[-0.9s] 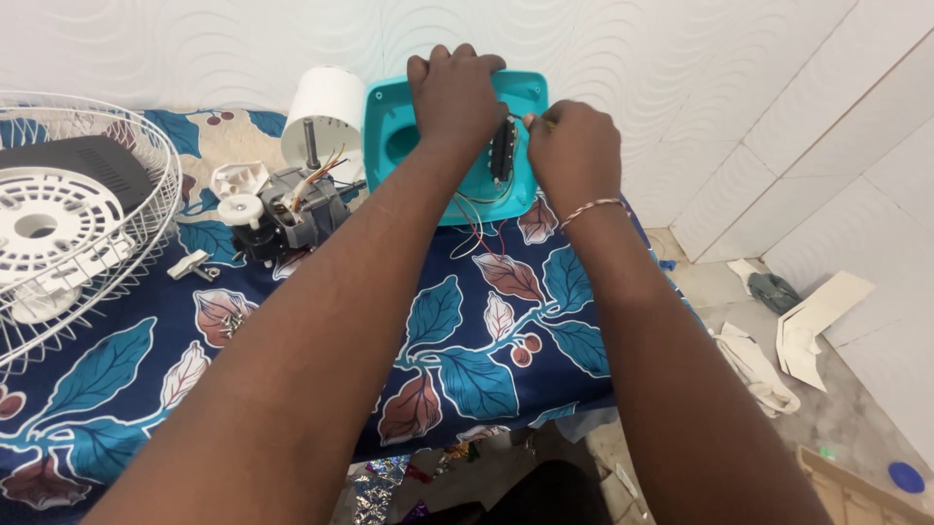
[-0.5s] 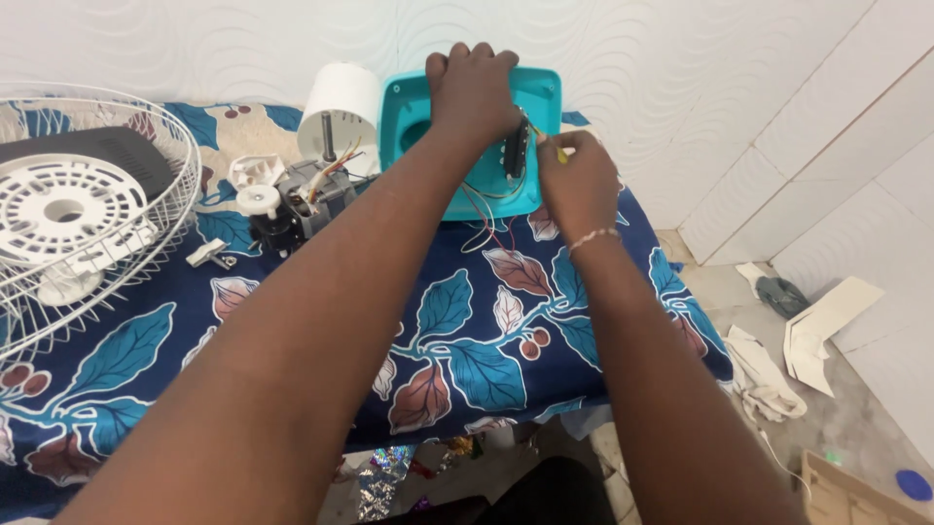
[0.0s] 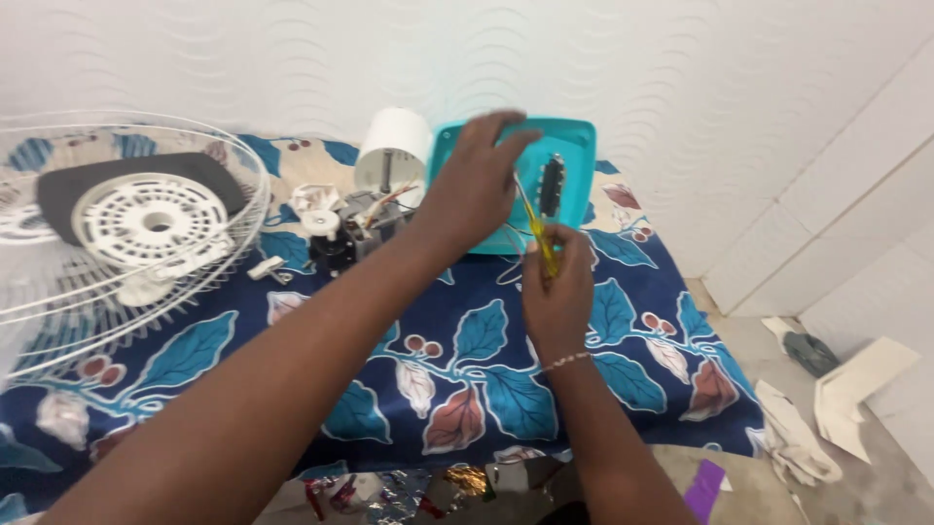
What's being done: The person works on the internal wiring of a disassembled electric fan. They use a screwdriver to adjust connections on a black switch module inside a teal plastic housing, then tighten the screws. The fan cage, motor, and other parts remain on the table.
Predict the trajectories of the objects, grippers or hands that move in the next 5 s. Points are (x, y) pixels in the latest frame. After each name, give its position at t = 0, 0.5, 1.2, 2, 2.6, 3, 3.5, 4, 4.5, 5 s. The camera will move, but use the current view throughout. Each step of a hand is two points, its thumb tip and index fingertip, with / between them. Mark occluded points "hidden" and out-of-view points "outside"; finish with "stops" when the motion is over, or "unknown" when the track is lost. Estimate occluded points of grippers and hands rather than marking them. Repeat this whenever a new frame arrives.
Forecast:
yellow-handled screwdriver: (539, 230) (463, 276) (456, 277) (453, 277) (454, 273) stops
left hand: (506, 177)/(533, 134) (334, 315)/(344, 291) (247, 303)/(259, 285) (275, 316)/(293, 298) (286, 330)/(290, 302) (287, 335)/(297, 319) (280, 316)/(289, 291) (277, 315)/(280, 291) (288, 311)/(282, 305) (287, 313)/(286, 303)
right hand: (528, 244)/(547, 231) (457, 297)/(457, 277) (455, 299)/(458, 281) (460, 289)/(466, 288) (462, 282)/(469, 280) (465, 279)/(472, 277) (465, 275)/(472, 273) stops

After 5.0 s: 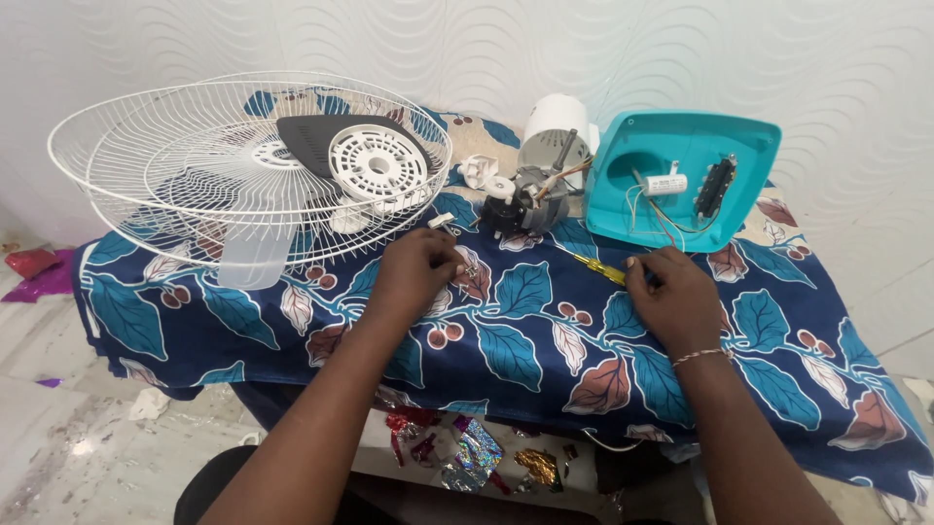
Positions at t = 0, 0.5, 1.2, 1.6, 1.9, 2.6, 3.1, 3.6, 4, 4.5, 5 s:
small metal screw: hidden (454, 244) (675, 261) (707, 249) (704, 234) (701, 227) stops
left hand: (461, 268)/(460, 260) (459, 247)/(456, 242) (669, 254)/(668, 246) (706, 245)/(708, 239) (700, 225)/(700, 218) (691, 233)/(700, 226) (692, 245)/(696, 223) (698, 246)/(701, 220) (696, 242)/(700, 217) (695, 242)/(702, 219) (706, 238)/(695, 210)
right hand: (630, 263)/(634, 261) (630, 262)/(634, 263) (666, 256)/(687, 239) (714, 250)/(715, 237) (734, 248)/(731, 241) (741, 214)/(741, 213) (707, 225)/(707, 220) (705, 225)/(704, 227) (703, 226)/(707, 222) (703, 225)/(709, 226) (706, 225)/(714, 227)

